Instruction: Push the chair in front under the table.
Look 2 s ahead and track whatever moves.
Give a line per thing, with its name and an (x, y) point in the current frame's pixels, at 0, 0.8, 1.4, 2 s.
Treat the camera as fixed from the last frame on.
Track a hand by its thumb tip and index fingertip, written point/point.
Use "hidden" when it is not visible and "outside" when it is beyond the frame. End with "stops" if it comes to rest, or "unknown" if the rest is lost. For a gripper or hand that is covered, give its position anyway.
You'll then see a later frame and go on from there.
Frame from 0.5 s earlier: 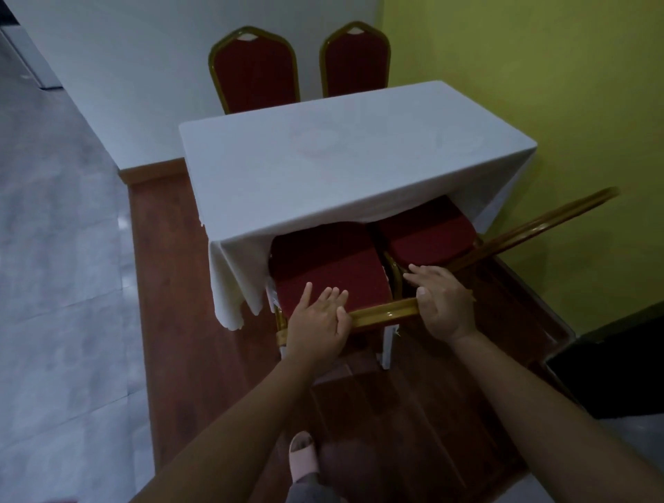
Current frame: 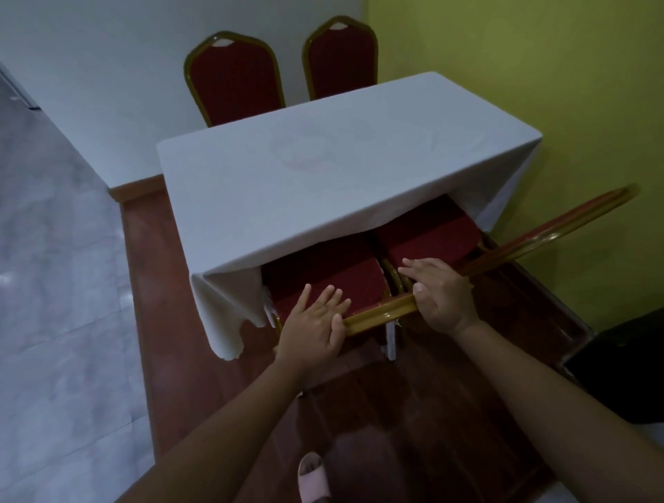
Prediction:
red padded chair with gold frame: (342, 290) (377, 295) (365, 306) (307, 311)
left hand: (338, 310)/(346, 301) (392, 317)/(391, 303) (377, 336)/(371, 311) (306, 241)/(310, 216)
right hand: (415, 276)/(403, 269) (464, 272)/(447, 266) (474, 280)/(469, 257) (418, 261)/(441, 250)

